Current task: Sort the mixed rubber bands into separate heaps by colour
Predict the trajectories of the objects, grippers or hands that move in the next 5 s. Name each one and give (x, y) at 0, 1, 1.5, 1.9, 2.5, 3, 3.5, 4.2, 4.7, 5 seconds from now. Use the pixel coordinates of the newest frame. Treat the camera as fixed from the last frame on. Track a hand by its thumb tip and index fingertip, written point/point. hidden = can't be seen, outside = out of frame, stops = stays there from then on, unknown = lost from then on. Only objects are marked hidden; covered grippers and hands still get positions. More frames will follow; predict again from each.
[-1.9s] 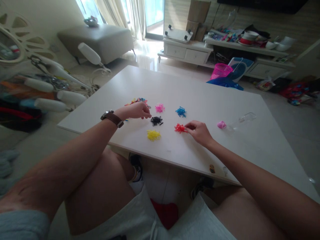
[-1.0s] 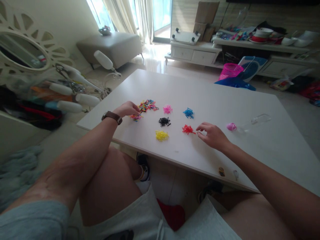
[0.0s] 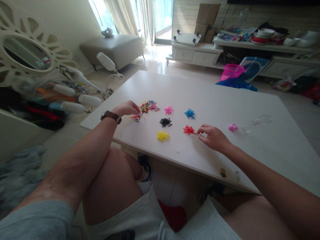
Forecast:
yellow rubber band: hidden hidden hidden hidden hidden (152, 122) (162, 133) (162, 133) (162, 133) hidden
left hand: (140, 116)/(139, 115) (143, 117)/(143, 116) (141, 116)/(141, 115) (141, 118)/(142, 117) (145, 112)/(142, 111) (152, 122)/(154, 121) (159, 135)/(161, 133) (159, 134)/(161, 134) (160, 135)/(161, 134) (163, 124)/(162, 123)

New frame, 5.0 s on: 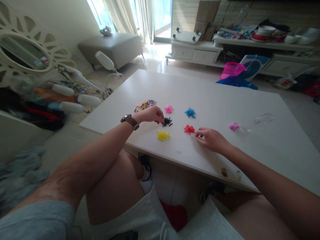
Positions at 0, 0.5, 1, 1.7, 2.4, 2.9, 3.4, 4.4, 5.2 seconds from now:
blue rubber band: hidden hidden hidden (189, 119) (193, 111) hidden hidden hidden hidden
red rubber band: hidden hidden hidden hidden hidden hidden hidden (157, 114) (179, 125)
left hand: (163, 124)/(163, 123) (169, 109)/(167, 109) (172, 107)/(168, 104) (191, 119)/(188, 116) (158, 95)/(158, 95) (144, 104)/(143, 102) (146, 114)/(145, 112) (157, 116)/(156, 114) (175, 123)/(177, 124)
right hand: (198, 138)/(197, 140) (198, 138)/(197, 141) (200, 138)/(200, 140) (189, 123)/(189, 121) (193, 110)/(194, 110) (199, 119)/(199, 118) (206, 133)/(205, 131) (203, 134)/(202, 133) (183, 143)/(181, 132)

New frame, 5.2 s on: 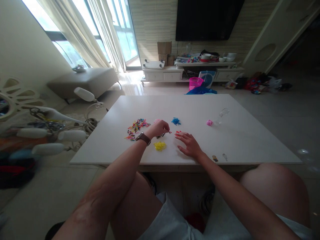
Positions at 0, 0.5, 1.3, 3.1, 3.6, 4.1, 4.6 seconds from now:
red rubber band: (170, 133) (176, 132) hidden hidden hidden hidden hidden
left hand: (167, 132)/(169, 132) (173, 132)/(176, 132) (157, 130)/(158, 129) unknown
right hand: (178, 146)/(174, 138) (178, 145)/(175, 135) (184, 138)/(181, 134) stops

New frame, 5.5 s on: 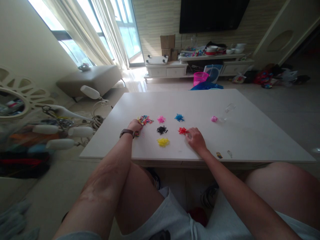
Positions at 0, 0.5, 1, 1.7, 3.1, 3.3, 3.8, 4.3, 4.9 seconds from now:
blue rubber band: hidden hidden hidden hidden hidden hidden (176, 129) (177, 130) (180, 119)
right hand: (187, 135)/(185, 133) (187, 135)/(185, 134) (187, 135)/(185, 133) (185, 137)/(183, 133) (186, 136)/(183, 131) (186, 135)/(183, 131) (183, 140)/(179, 132) (182, 143)/(176, 132) (183, 123)/(179, 120)

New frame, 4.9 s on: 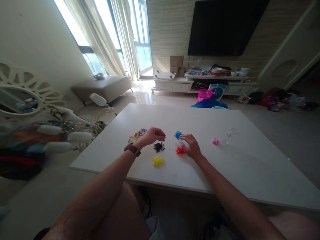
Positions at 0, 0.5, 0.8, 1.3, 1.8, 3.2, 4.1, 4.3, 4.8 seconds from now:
left hand: (167, 139)/(165, 138) (156, 155)/(158, 155) (157, 156)/(159, 156) (157, 147)/(156, 146) (159, 154)/(162, 145) (140, 145)/(140, 144) (141, 144)/(142, 143) (140, 144)/(142, 143) (149, 141)/(149, 142)
right hand: (181, 143)/(178, 139) (182, 137)/(179, 134) (181, 138)/(178, 135) (182, 138)/(179, 134) (182, 139)/(180, 134) (184, 137)/(182, 135) stops

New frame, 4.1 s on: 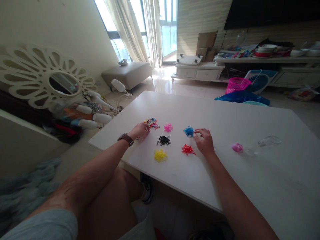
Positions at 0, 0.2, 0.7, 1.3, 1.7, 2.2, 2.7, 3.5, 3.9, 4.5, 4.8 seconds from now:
red rubber band: hidden hidden hidden hidden hidden hidden (178, 144) (182, 140) (186, 141) (188, 141) (187, 145)
left hand: (147, 133)/(149, 132) (147, 133)/(149, 133) (156, 132)/(156, 133) (162, 137)/(164, 139) (162, 138)/(163, 139) (164, 138)/(165, 140) (175, 144)/(176, 145) (173, 134)/(172, 134) (166, 125)/(163, 125) (164, 124)/(162, 124) (163, 124)/(162, 123)
right hand: (195, 134)/(193, 134) (195, 134)/(193, 134) (195, 134)/(193, 134) (195, 134)/(193, 135) (195, 134)/(193, 135) (192, 135)/(190, 136) (179, 146)/(177, 146) (185, 140)/(184, 142) (186, 139)/(186, 141) (190, 139)/(189, 140) (188, 144)/(188, 145)

